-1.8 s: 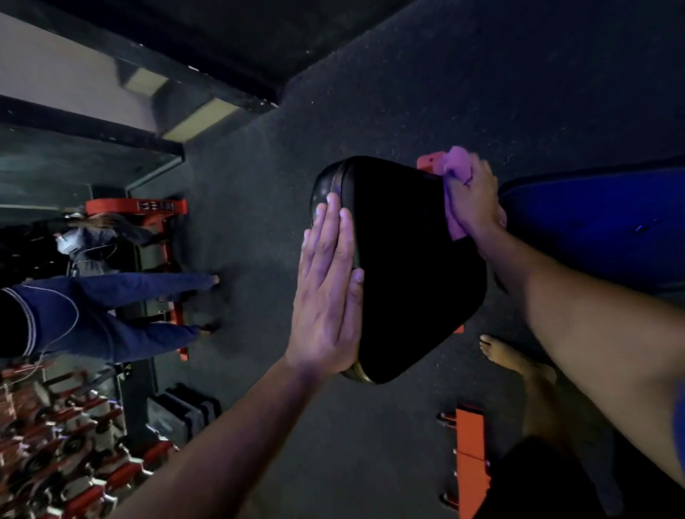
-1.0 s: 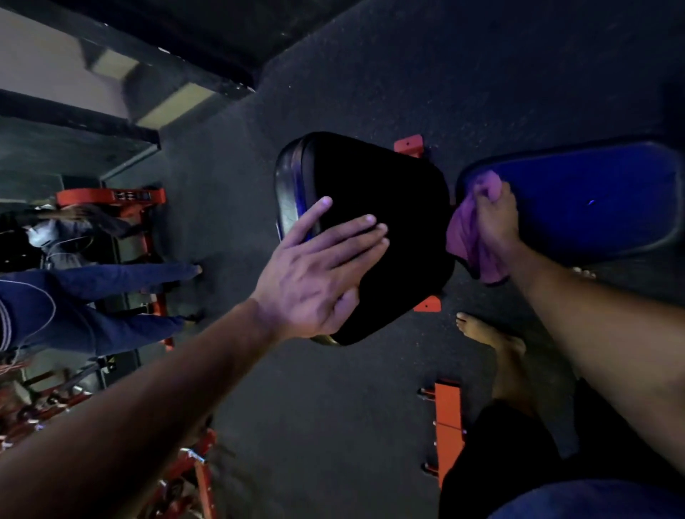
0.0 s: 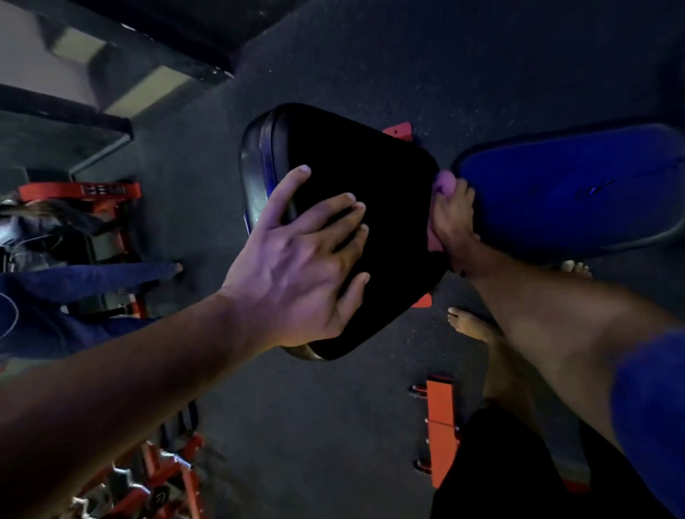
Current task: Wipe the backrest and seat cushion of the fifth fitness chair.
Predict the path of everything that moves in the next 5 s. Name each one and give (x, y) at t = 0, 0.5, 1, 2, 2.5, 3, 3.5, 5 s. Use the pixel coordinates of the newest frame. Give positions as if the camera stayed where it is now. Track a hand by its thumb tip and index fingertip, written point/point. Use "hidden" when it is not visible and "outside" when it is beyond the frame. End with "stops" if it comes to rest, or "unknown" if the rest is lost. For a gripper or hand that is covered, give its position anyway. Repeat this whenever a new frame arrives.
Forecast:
purple towel: (441, 211) (449, 253) (439, 193) outside outside outside outside outside
left hand: (360, 264)/(350, 219) (362, 263)/(354, 226) (362, 265)/(359, 225) (565, 294)/(530, 233) (613, 201)/(576, 177) (621, 204)/(578, 177) (621, 201)/(581, 177) (615, 205)/(579, 184)
right hand: (437, 189)/(446, 184) (447, 228)/(457, 224) (439, 170)/(437, 173) outside (672, 160)/outside (672, 157)/outside (674, 157)/(684, 116) outside

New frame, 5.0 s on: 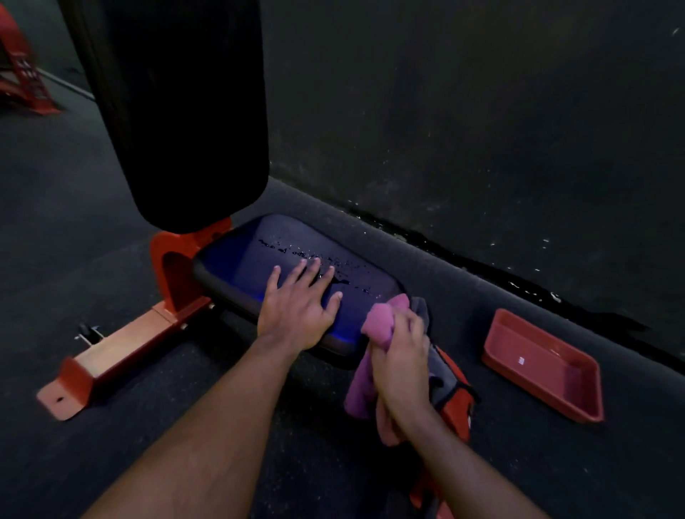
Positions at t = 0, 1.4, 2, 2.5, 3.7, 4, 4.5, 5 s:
purple towel: (381, 358) (347, 246) (342, 243) (364, 240) (316, 228) (323, 234) (378, 265) (387, 295)
left hand: (337, 289)/(328, 261) (302, 249)/(279, 233) (297, 249)/(277, 233) (296, 249)/(277, 234) (297, 253)/(278, 235) (293, 251)/(276, 233) stops
right hand: (378, 343)/(391, 310) (349, 254)/(329, 227) (339, 247)/(325, 227) (346, 232)/(337, 224) (303, 225)/(295, 217) (312, 229)/(304, 220) (346, 270)/(355, 243) (370, 298)/(351, 268)

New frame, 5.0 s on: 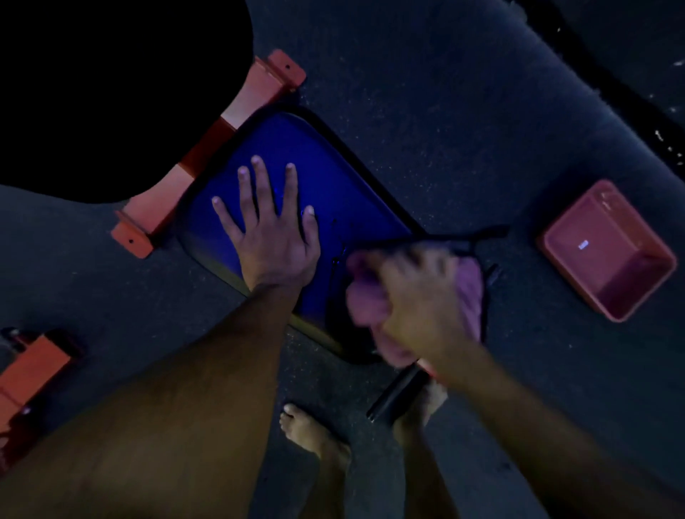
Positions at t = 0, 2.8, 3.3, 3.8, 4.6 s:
purple towel: (412, 305) hidden hidden (334, 192) (333, 272)

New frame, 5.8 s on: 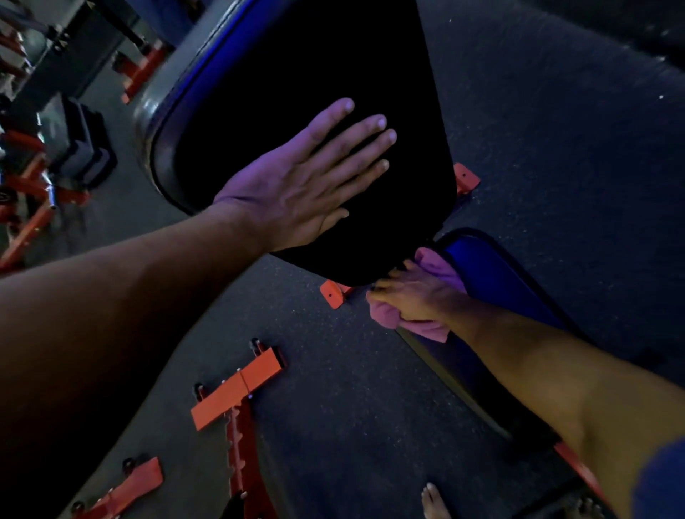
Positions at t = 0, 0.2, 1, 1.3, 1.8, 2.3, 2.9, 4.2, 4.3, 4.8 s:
purple towel: (420, 296) (448, 276) (430, 294) (464, 268) (466, 368) outside (477, 471) (424, 364) (396, 359) (441, 386)
left hand: (353, 215)/(393, 155) (353, 217)/(392, 156) (358, 213)/(395, 149) (357, 210)/(394, 147) (365, 215)/(395, 150) (391, 376)/(449, 337) (467, 352)/(515, 369) (464, 338)/(509, 364) stops
right hand: (400, 308)/(375, 290) (427, 290)/(400, 258) (396, 324)/(378, 295) (430, 285)/(409, 255) (453, 358)/(429, 324) outside (513, 479)/(538, 487) (446, 390)/(457, 408) (420, 386)/(429, 399) unknown

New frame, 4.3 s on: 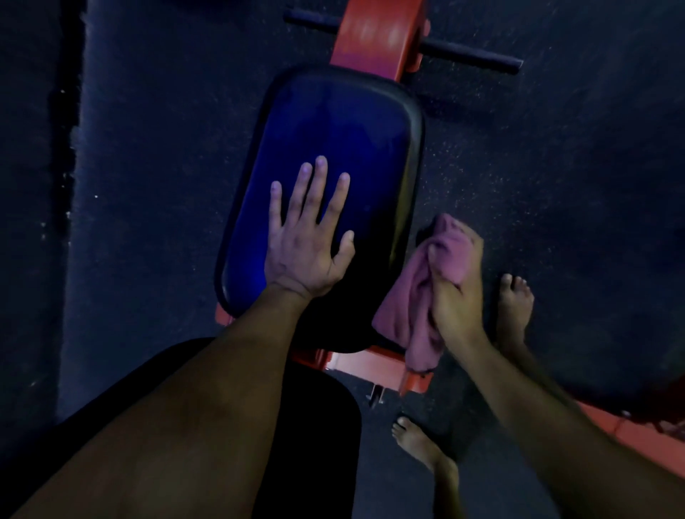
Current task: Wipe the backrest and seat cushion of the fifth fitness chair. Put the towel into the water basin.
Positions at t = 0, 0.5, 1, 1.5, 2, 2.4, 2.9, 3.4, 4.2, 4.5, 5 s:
purple towel: (422, 294) (418, 223) (414, 149) (412, 318) outside hidden hidden hidden hidden hidden hidden
left hand: (346, 232)/(337, 172) (344, 227)/(335, 171) (344, 229)/(336, 171) (344, 232)/(336, 174) (351, 225)/(335, 161) outside unknown

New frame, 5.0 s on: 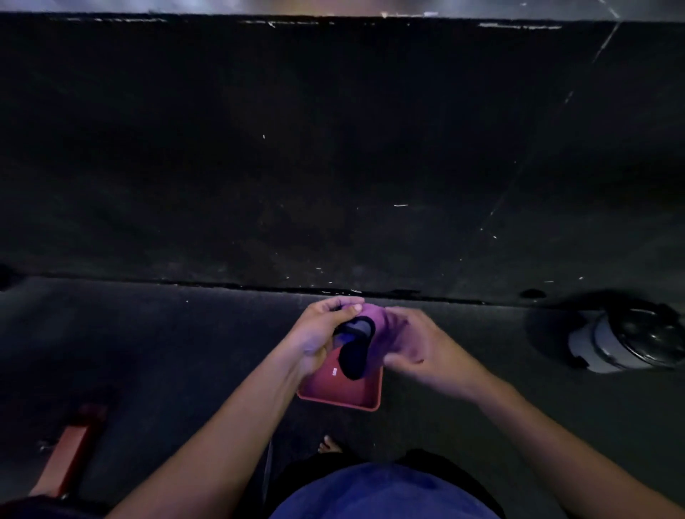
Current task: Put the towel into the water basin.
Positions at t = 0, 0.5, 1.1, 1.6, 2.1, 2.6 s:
purple towel: (371, 335) (332, 281) (332, 258) (334, 322) (332, 309) (353, 339)
left hand: (360, 313)/(365, 307) (314, 263)/(324, 248) (274, 223)/(279, 224) (286, 276)/(321, 286) (322, 304)/(304, 275) (325, 360)/(328, 339)
right hand: (384, 361)/(383, 314) (336, 325)/(349, 267) (372, 208)/(366, 207) (345, 282)/(339, 287) (351, 311)/(358, 303) (388, 326)/(385, 326)

